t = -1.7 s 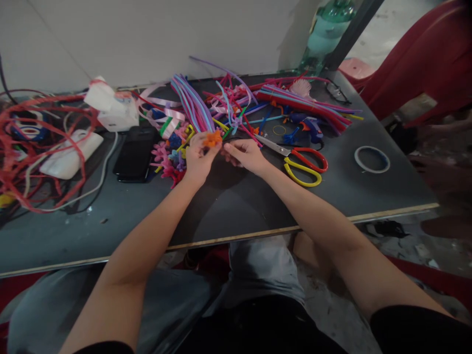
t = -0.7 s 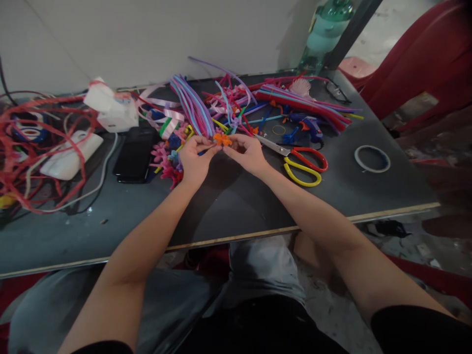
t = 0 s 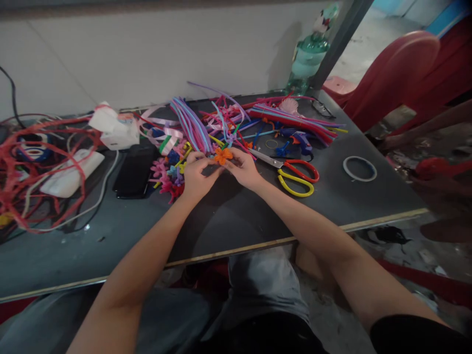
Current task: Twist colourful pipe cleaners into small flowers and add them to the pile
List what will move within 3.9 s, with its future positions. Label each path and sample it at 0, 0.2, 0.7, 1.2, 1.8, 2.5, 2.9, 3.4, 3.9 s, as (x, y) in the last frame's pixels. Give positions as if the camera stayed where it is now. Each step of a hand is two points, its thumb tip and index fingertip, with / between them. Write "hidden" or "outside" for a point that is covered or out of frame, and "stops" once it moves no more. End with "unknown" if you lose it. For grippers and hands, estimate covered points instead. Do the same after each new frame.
left hand: (222, 165)/(216, 164) (219, 161)/(212, 151) (222, 162)/(221, 163) (221, 161)/(219, 163) (220, 162)/(215, 160) (220, 159)/(216, 159) (215, 158)/(213, 158) (216, 156)/(214, 157) (219, 159)/(214, 158)
right hand: (219, 161)/(218, 159) (221, 154)/(224, 156) (215, 165)/(217, 166) (215, 169)/(219, 168) (219, 158)/(223, 164) (224, 148)/(223, 158) (215, 161)/(218, 160) stops

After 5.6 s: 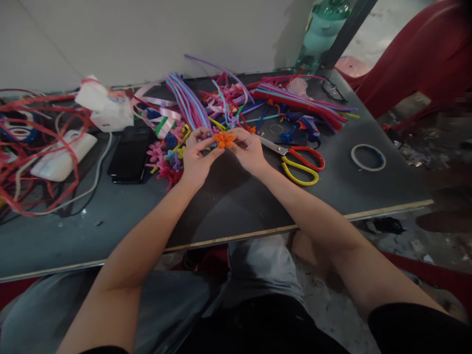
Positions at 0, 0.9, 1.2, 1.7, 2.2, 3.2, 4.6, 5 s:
right hand: (217, 141)/(220, 145) (219, 149)/(224, 156) (214, 152)/(225, 159) (215, 151)/(219, 152) (215, 152)/(214, 140) (221, 134)/(225, 144) (220, 138)/(220, 146) (220, 140)/(222, 145)

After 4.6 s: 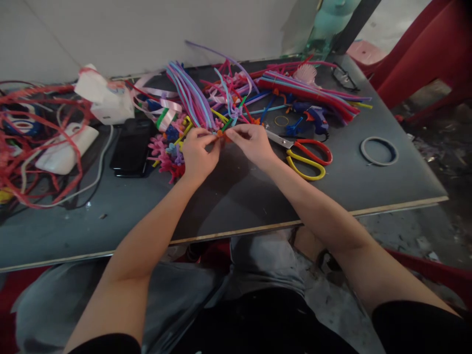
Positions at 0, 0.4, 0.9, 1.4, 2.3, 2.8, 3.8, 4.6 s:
orange pipe cleaner flower: (222, 136) (220, 132) (221, 134) (224, 137) (234, 132) (227, 139) (226, 140) (224, 144)
left hand: (221, 138)/(219, 142) (222, 134)/(221, 141) (229, 138)/(224, 139) (228, 141)/(222, 142) (228, 137)/(224, 127) (230, 139)/(221, 141) (224, 143)/(224, 138) (226, 144)/(226, 143)
right hand: (222, 130)/(223, 139) (223, 132)/(224, 137) (227, 135)/(227, 140) (226, 141)/(229, 146) (225, 127)/(225, 141) (223, 142)/(225, 144) (229, 137)/(229, 142) (228, 142)/(228, 146)

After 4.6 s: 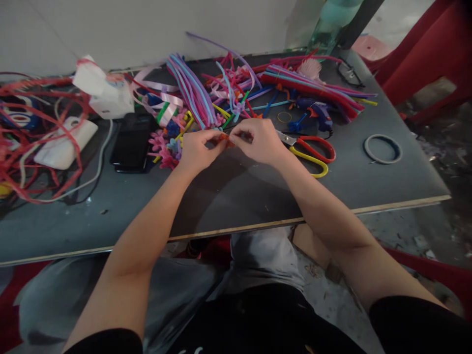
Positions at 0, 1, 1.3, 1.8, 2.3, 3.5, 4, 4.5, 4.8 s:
orange pipe cleaner flower: (226, 140) (228, 129) (225, 132) (226, 138) (221, 137) (219, 133) (219, 133) (224, 131) (223, 132)
left hand: (228, 140)/(228, 139) (224, 125)/(229, 127) (230, 134)/(227, 130) (226, 134)/(222, 138) (219, 131)/(223, 139) (216, 131)/(220, 135) (226, 133)/(222, 139) (225, 133)/(223, 128) (224, 131)/(220, 130)
right hand: (230, 137)/(230, 143) (236, 136)/(227, 133) (236, 137)/(226, 134) (235, 132)/(221, 121) (223, 147)/(220, 130) (223, 143)/(221, 122) (224, 139)/(220, 125) (228, 131)/(226, 132) (228, 132)/(225, 137)

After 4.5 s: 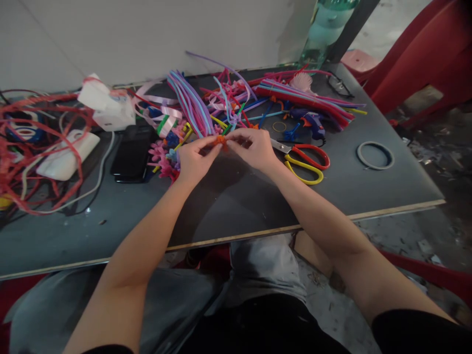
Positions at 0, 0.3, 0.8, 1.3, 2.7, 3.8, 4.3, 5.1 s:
orange pipe cleaner flower: (221, 141) (221, 142) (224, 144) (218, 138) (195, 124) (202, 178) stops
bundle of multicoloured pipe cleaners: (192, 102) (192, 102) (192, 102) (192, 102) (192, 102) (192, 102) (192, 102) (220, 105)
left hand: (222, 144)/(220, 139) (221, 142)/(218, 140) (220, 146)/(222, 147) (215, 134)/(220, 139) (207, 126)/(197, 131) (159, 129)/(166, 130) (186, 131)/(197, 124) (217, 127)/(216, 134)
right hand: (225, 141)/(223, 142) (225, 142)/(223, 147) (220, 143)/(226, 152) (229, 134)/(225, 129) (229, 140)/(226, 142) (228, 144)/(224, 146) (226, 146)/(222, 147) (240, 122)/(225, 133)

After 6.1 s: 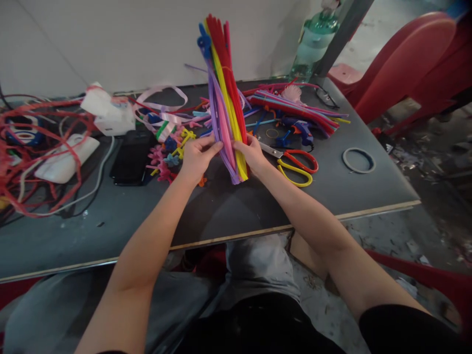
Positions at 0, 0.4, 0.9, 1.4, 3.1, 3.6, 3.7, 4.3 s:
bundle of multicoloured pipe cleaners: (225, 100) (228, 103) (237, 99) (212, 108) (223, 137) (235, 142) (225, 142) (219, 137)
green pipe cleaner: hidden hidden hidden hidden (241, 145) (367, 93) (349, 105) (254, 169)
left hand: (228, 141)/(225, 144) (218, 142)/(218, 136) (239, 161)/(233, 147) (220, 146)/(221, 145) (225, 152)/(222, 150) (229, 155)/(227, 155) (225, 150)/(223, 151) (225, 149)/(224, 151)
right hand: (225, 137)/(226, 136) (227, 139)/(233, 136) (231, 135)/(238, 132) (226, 136)/(223, 140) (237, 129)/(232, 130) (376, 87)/(359, 75) unknown

